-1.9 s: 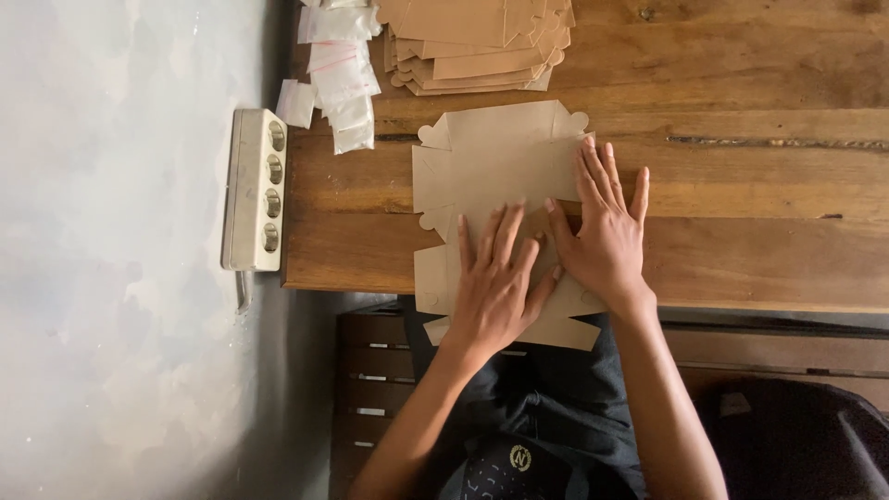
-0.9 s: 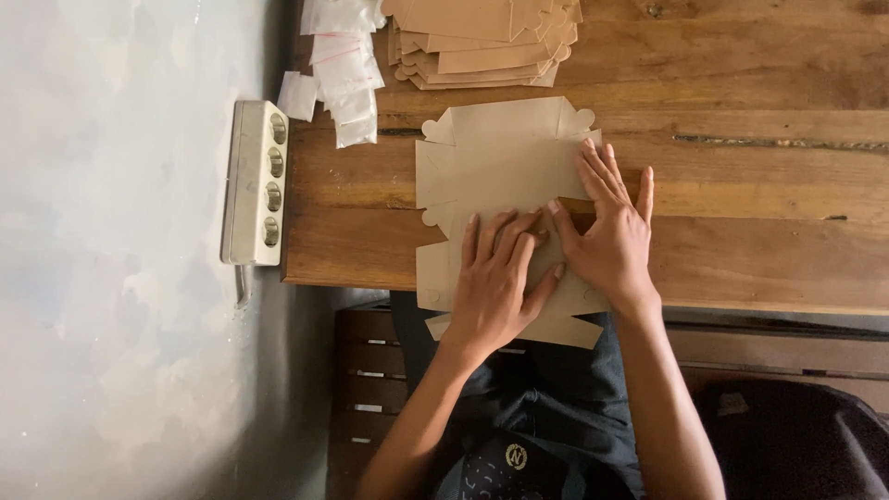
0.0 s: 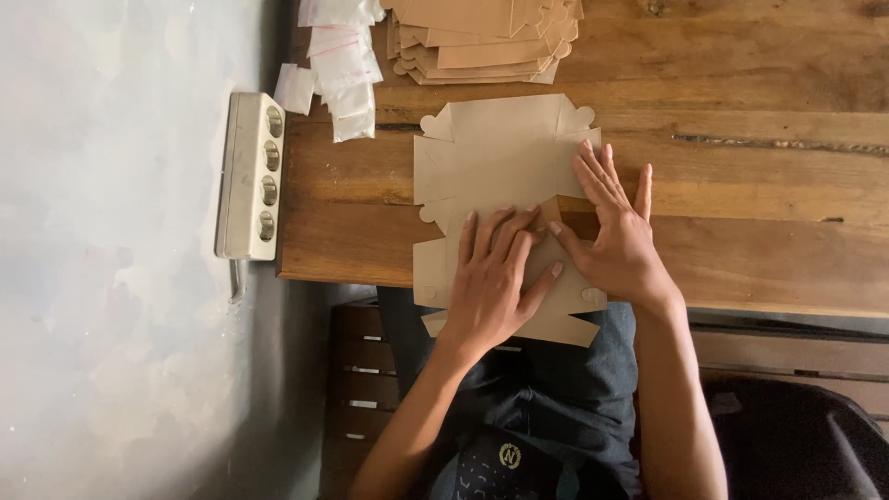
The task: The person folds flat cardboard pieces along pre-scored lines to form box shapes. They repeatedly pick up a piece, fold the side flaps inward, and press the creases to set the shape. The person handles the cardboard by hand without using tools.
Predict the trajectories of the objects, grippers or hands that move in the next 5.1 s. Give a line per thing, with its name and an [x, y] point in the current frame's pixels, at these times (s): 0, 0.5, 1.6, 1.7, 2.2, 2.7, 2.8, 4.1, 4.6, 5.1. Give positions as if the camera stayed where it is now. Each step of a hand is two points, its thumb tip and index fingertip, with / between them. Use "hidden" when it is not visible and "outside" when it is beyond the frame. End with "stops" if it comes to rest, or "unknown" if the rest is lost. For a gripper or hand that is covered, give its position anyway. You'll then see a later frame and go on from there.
left hand: [559, 266]/[540, 240] [557, 265]/[539, 240] [558, 274]/[542, 240] [558, 276]/[542, 239] [556, 284]/[544, 241] [556, 280]/[542, 240] [556, 280]/[542, 240] [466, 246]/[418, 208] [464, 247]/[443, 211] [463, 246]/[456, 231]
right hand: [548, 227]/[571, 160] [545, 207]/[575, 155] [555, 219]/[580, 156] [553, 215]/[584, 154] [551, 207]/[587, 154] [550, 227]/[583, 157] [550, 231]/[580, 158] [555, 227]/[577, 157] [548, 206]/[548, 147] [522, 228]/[468, 218]

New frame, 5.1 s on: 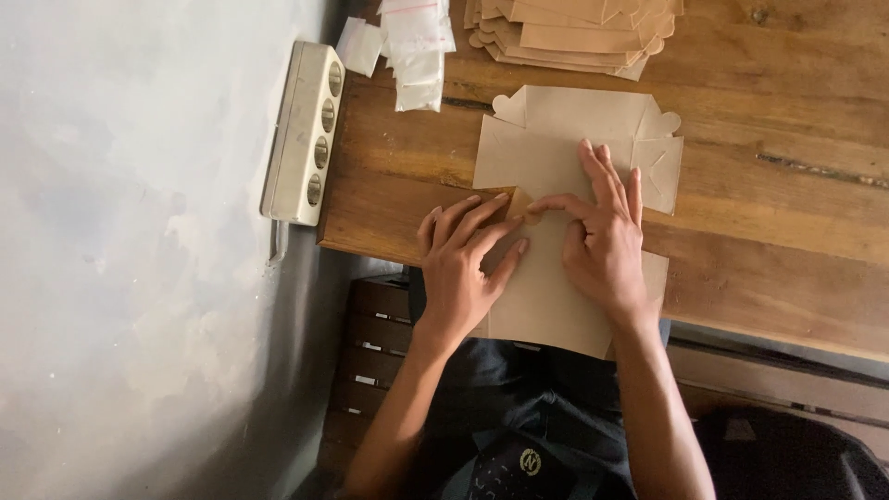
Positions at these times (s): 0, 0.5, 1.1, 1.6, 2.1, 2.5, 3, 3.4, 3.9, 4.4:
left hand: [524, 240]/[519, 223] [523, 201]/[498, 170] [519, 213]/[501, 179] [523, 202]/[502, 169] [518, 212]/[501, 171] [518, 215]/[501, 174] [521, 203]/[502, 169] [515, 216]/[501, 178] [522, 201]/[503, 168] [514, 221]/[499, 178]
right hand: [588, 229]/[533, 211] [576, 226]/[534, 212] [538, 213]/[541, 208] stops

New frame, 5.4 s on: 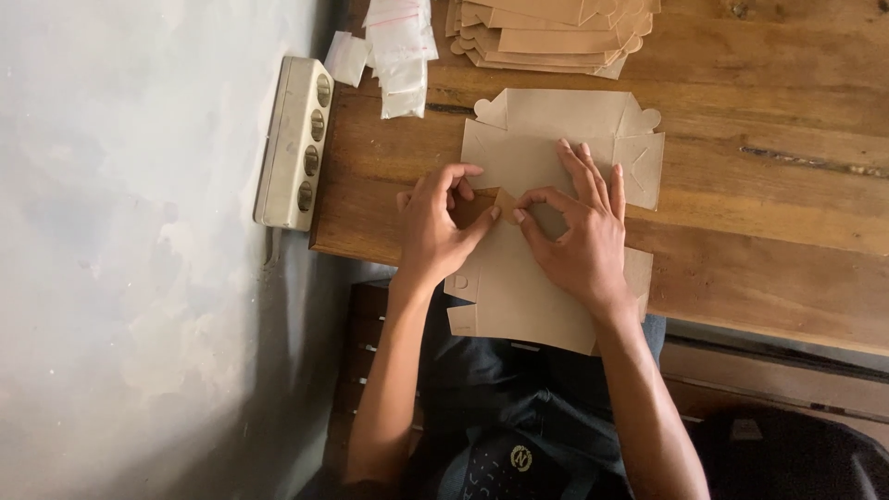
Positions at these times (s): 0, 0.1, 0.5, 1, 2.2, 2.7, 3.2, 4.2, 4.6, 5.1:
left hand: [496, 216]/[478, 174] [498, 211]/[479, 172] [500, 203]/[480, 170] [481, 222]/[509, 195] [485, 245]/[492, 224] [569, 260]/[554, 203] [611, 300]/[609, 220] [614, 298]/[605, 222] [613, 293]/[604, 220] [611, 301]/[605, 222]
right hand: [517, 213]/[520, 209] [518, 213]/[519, 209] [520, 214]/[521, 210] [661, 240]/[599, 203] [676, 220]/[659, 243] [691, 206]/[660, 235] [620, 237]/[662, 183] [619, 244]/[667, 161] [615, 223]/[667, 158] [622, 221]/[668, 158]

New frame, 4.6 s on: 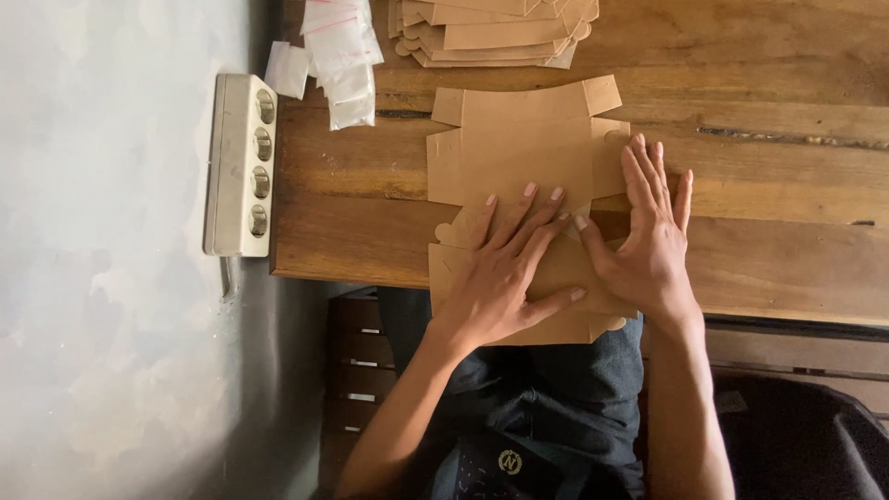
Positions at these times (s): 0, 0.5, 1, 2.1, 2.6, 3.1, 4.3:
right hand: [582, 218]/[627, 146] [588, 215]/[627, 147] [583, 232]/[618, 149] [582, 232]/[573, 179] [581, 231]/[572, 182] [577, 237]/[575, 180] [577, 247]/[567, 173]

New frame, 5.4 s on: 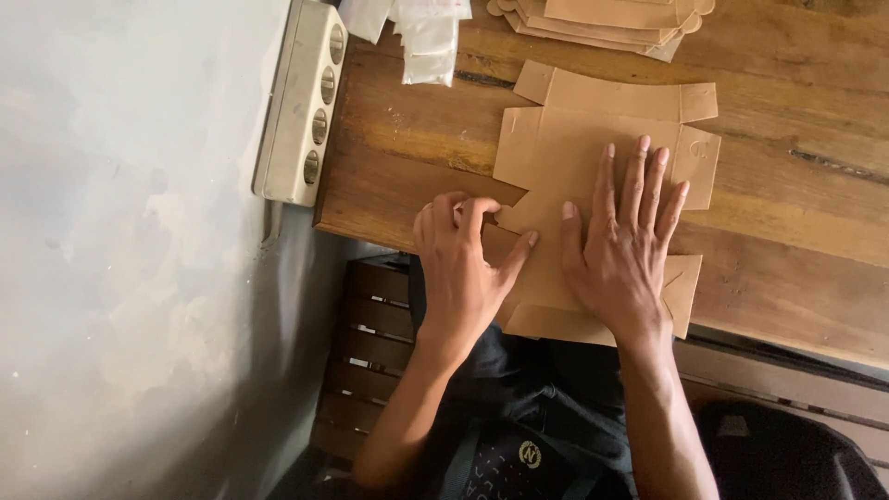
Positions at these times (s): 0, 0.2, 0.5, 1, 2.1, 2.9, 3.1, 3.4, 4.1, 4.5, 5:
left hand: [533, 233]/[497, 217] [535, 236]/[500, 220] [514, 242]/[502, 202] [541, 240]/[504, 219] [540, 206]/[520, 161] [539, 220]/[521, 165] [541, 198]/[521, 148] [542, 203]/[526, 151] [539, 206]/[512, 152] [535, 219]/[511, 158] [536, 216]/[514, 158]

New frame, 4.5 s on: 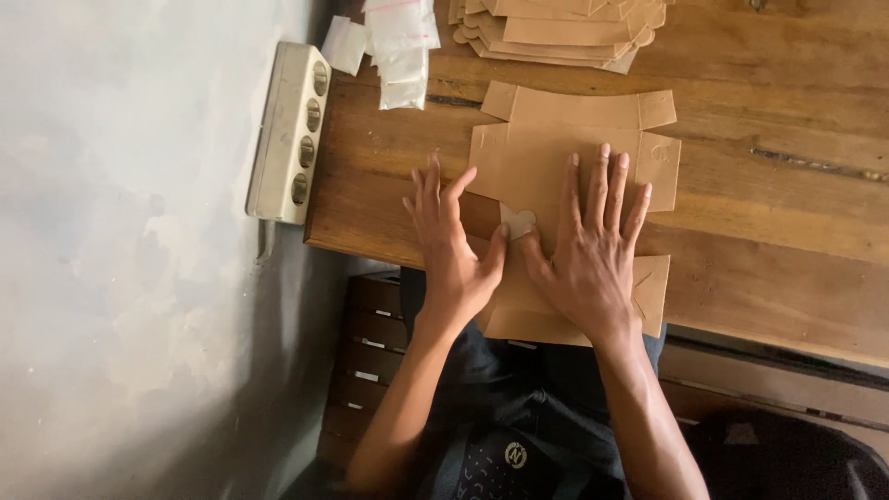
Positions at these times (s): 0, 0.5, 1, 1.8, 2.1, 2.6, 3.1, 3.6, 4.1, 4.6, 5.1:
flat die-cut cardboard box blank: [564, 219] [560, 220] [562, 219] [561, 217] [561, 214] [563, 215] [565, 222] [575, 220] [634, 224] [610, 248] [602, 250]
left hand: [502, 226]/[472, 169] [502, 222]/[475, 169] [501, 217]/[474, 164] [505, 211]/[471, 162] [505, 211]/[476, 158] [505, 234]/[473, 181] [532, 231]/[487, 189] [516, 219]/[506, 214] [616, 361]/[623, 350] [539, 266]/[532, 270] [528, 268]/[526, 264]
right hand: [526, 228]/[573, 155] [526, 227]/[574, 155] [524, 226]/[572, 154] [524, 223]/[572, 155] [524, 223]/[572, 154] [524, 225]/[572, 153] [632, 216]/[643, 171] [585, 294]/[572, 265] [733, 206]/[699, 206] [682, 216]/[669, 193] [690, 200]/[689, 200]

